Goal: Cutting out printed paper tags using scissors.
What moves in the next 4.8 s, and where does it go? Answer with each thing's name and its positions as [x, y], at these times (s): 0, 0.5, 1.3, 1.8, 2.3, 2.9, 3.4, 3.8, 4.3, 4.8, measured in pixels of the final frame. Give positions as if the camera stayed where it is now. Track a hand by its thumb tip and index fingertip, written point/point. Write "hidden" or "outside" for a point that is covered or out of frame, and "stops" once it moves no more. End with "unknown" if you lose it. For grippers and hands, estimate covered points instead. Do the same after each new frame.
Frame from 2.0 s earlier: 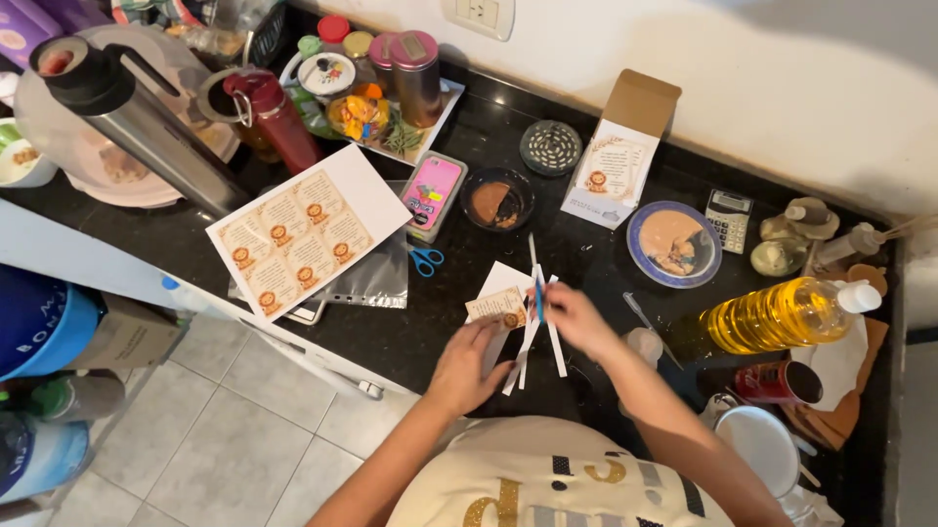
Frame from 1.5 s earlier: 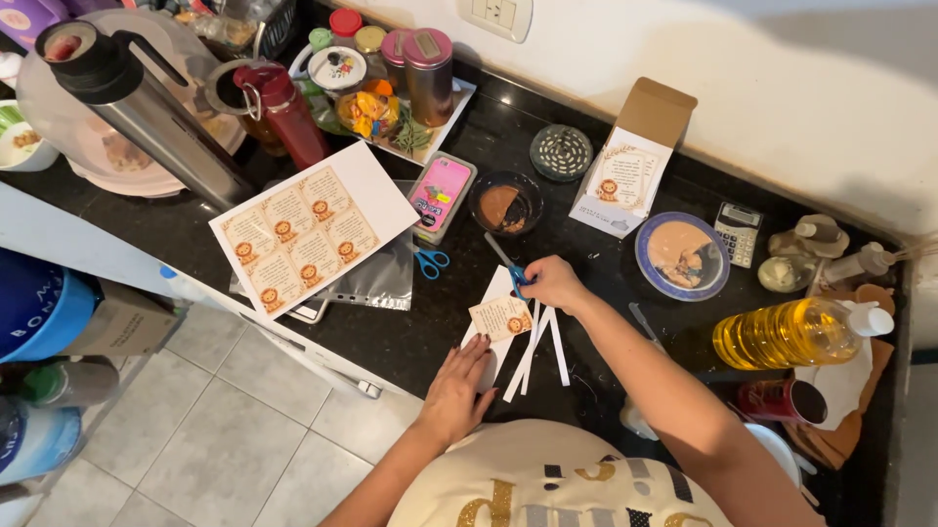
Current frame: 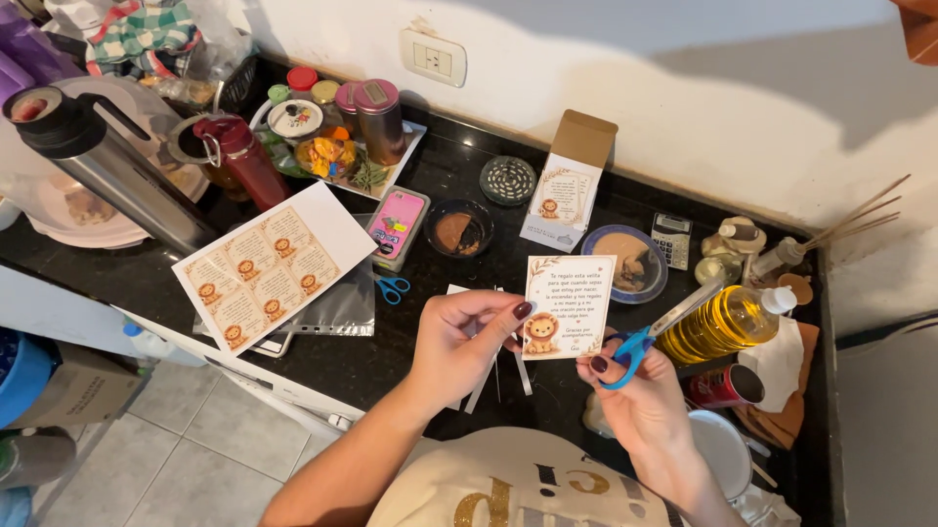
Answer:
lion-printed paper tag: [567, 306] [564, 302] [550, 320] [533, 315] [531, 319] stops
large blue-handled scissors: [648, 335] [686, 323] [652, 349] [616, 366] [595, 388] [587, 389] stops
left hand: [516, 312]/[528, 307] [512, 309]/[521, 304] [563, 347]/[573, 332] [562, 351]/[568, 335] [563, 350]/[571, 336] [559, 350]/[571, 330] [559, 350]/[567, 335] [558, 351]/[565, 338] [556, 351]/[565, 335] [562, 356]/[572, 343]
right hand: [602, 365]/[605, 355] [641, 347]/[642, 342] [592, 377]/[610, 361] [634, 406]/[596, 418] [598, 433]/[581, 428] [579, 434]/[574, 420] [572, 436]/[581, 431] [571, 436]/[580, 432] [573, 436]/[575, 429] [575, 432]/[576, 424]

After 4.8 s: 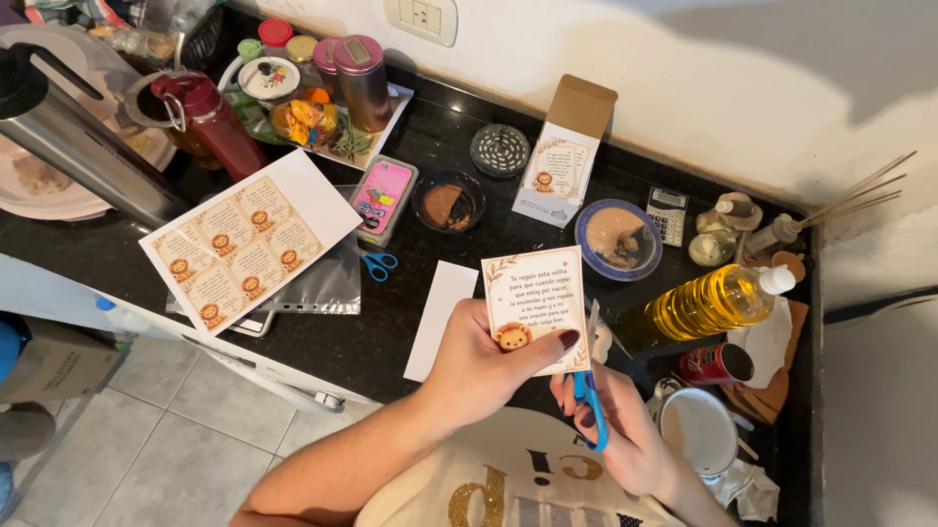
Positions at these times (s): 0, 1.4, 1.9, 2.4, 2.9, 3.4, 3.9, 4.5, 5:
lion-printed paper tag: [535, 312] [537, 317] [537, 317] [541, 323] [529, 341] [532, 347] [535, 353] stops
large blue-handled scissors: [586, 375] [588, 376] [586, 372] [616, 332] [612, 326] [586, 365] stops
left hand: [565, 342]/[576, 327] [567, 347]/[576, 344] [566, 347]/[577, 331] [565, 352]/[575, 334] [547, 322]/[550, 318] [551, 323]/[552, 326] [554, 329]/[556, 332] stops
right hand: [575, 418]/[575, 409] [576, 401]/[566, 399] [569, 406]/[580, 406] [588, 365]/[582, 358] [609, 365]/[599, 372] [565, 400]/[540, 363] [566, 399]/[545, 349] [566, 391]/[544, 367] [563, 394]/[545, 371]

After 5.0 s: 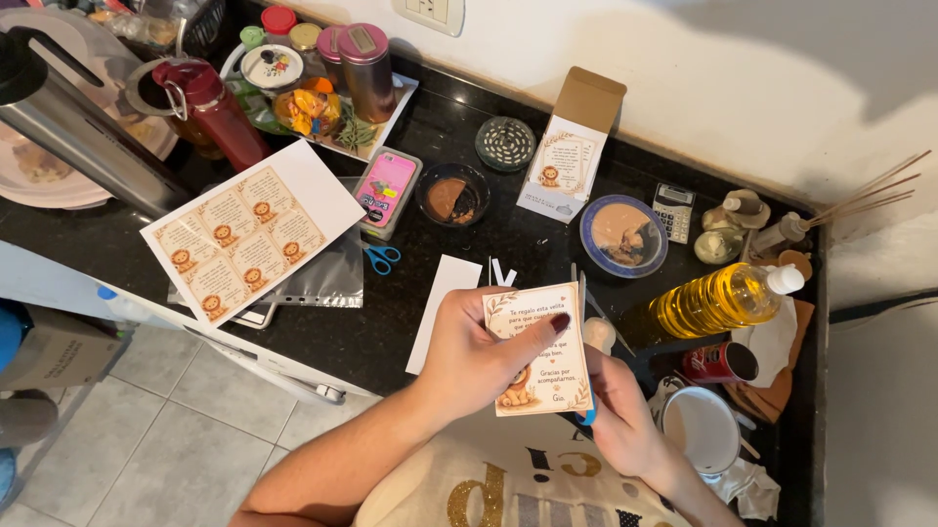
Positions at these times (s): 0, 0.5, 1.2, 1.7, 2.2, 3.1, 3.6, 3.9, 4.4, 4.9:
lion-printed paper tag: [536, 350] [535, 349] [531, 347] [538, 327] [530, 313] [529, 316] [527, 314] [526, 316] [518, 313] [523, 323]
large blue-handled scissors: [586, 360] [584, 360] [582, 345] [607, 338] [581, 373] stops
left hand: [558, 326]/[561, 327] [556, 326]/[558, 329] [553, 330]/[555, 327] [553, 337]/[558, 314] [554, 333]/[566, 326] [550, 335]/[558, 322] [548, 334]/[557, 319] [547, 333]/[556, 318] [545, 332]/[555, 309] [554, 327]/[569, 309]
right hand: [566, 389]/[548, 365] [565, 384]/[546, 369] [585, 370]/[558, 371] [581, 375]/[578, 358] [578, 406]/[556, 394] [562, 404]/[568, 403] [562, 403]/[572, 407] [561, 405]/[570, 406] [560, 399]/[567, 408] [563, 397]/[559, 389]

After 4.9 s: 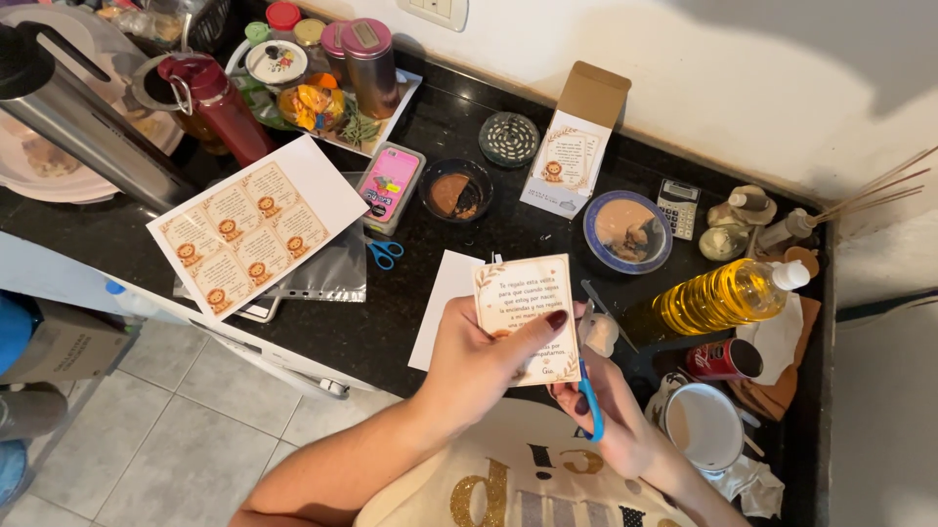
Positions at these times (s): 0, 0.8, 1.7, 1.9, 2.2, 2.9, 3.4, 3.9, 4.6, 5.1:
large blue-handled scissors: [582, 372] [581, 372] [581, 374] [580, 373] [578, 372] [578, 370] [578, 367] [581, 365] [582, 361] [587, 326]
left hand: [557, 325]/[574, 307] [556, 324]/[571, 310] [555, 326]/[572, 309] [553, 325]/[566, 313] [554, 325]/[566, 312] [553, 324]/[568, 310] [554, 322]/[569, 307] [556, 330]/[569, 318] [560, 331]/[575, 311] [549, 315]/[545, 254]
right hand: [566, 396]/[562, 386] [563, 392]/[558, 388] [565, 401]/[566, 395] [563, 397]/[564, 395] [562, 397]/[568, 399] [560, 389]/[563, 398] [560, 385]/[560, 394] [563, 387]/[558, 390] [563, 387]/[559, 390] [594, 335]/[542, 356]

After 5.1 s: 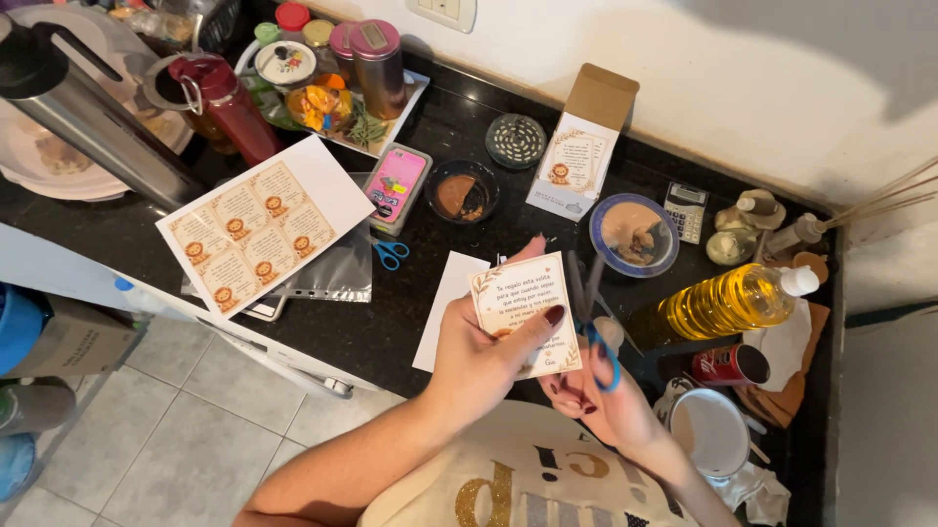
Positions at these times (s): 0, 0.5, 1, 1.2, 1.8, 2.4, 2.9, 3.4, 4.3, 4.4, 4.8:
lion-printed paper tag: [525, 316] [526, 325] [533, 330] [542, 356] [556, 373] [559, 376] [567, 379] [564, 377] [558, 374] [558, 374] [549, 355]
large blue-handled scissors: [591, 329] [601, 328] [612, 326] [631, 335] [602, 359] [603, 361] [605, 307] [602, 308] [595, 303] [595, 303] [593, 315]
left hand: [553, 317]/[550, 256] [553, 328]/[551, 266] [558, 331]/[551, 277] [551, 315]/[550, 315] [558, 320]/[564, 329] [562, 327]/[569, 336] [573, 329]/[577, 338] [568, 325]/[575, 334] [564, 328]/[570, 334] [563, 327]/[571, 334] [560, 321]/[564, 320]
right hand: [598, 338]/[545, 358] [564, 337]/[538, 347] [580, 365]/[583, 353] [608, 387]/[592, 347] [587, 387]/[550, 349] [582, 387]/[551, 352] [584, 390]/[558, 361] [583, 394]/[554, 360] [579, 392]/[558, 370] [576, 391]/[556, 367] [598, 326]/[577, 322]

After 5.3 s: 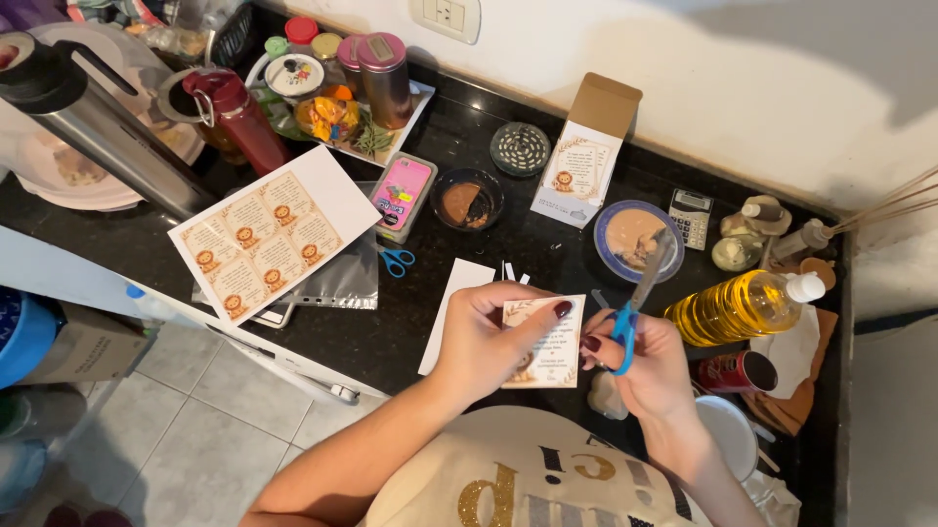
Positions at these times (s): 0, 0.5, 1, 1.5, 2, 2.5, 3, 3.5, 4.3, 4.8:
lion-printed paper tag: [542, 343] [567, 341] [554, 366] [570, 323] [556, 302] [572, 315] [584, 316] stops
large blue-handled scissors: [630, 310] [649, 315] [667, 309] [682, 304] [638, 365] [635, 392] stops
left hand: [558, 313]/[560, 308] [529, 306]/[539, 295] [534, 309]/[534, 304] [544, 291]/[552, 266] [607, 324]/[624, 326] [619, 327]/[640, 322] [627, 330]/[648, 314] [630, 327]/[652, 315] [629, 333]/[642, 328] [626, 336]/[638, 331]
right hand: [595, 347]/[594, 339] [607, 345]/[612, 335] [625, 341]/[619, 329] [635, 334]/[630, 326] [624, 405]/[596, 377] [617, 446]/[606, 400] [619, 445]/[613, 399] [625, 445]/[609, 402] [626, 443]/[613, 418] [619, 438]/[614, 423]

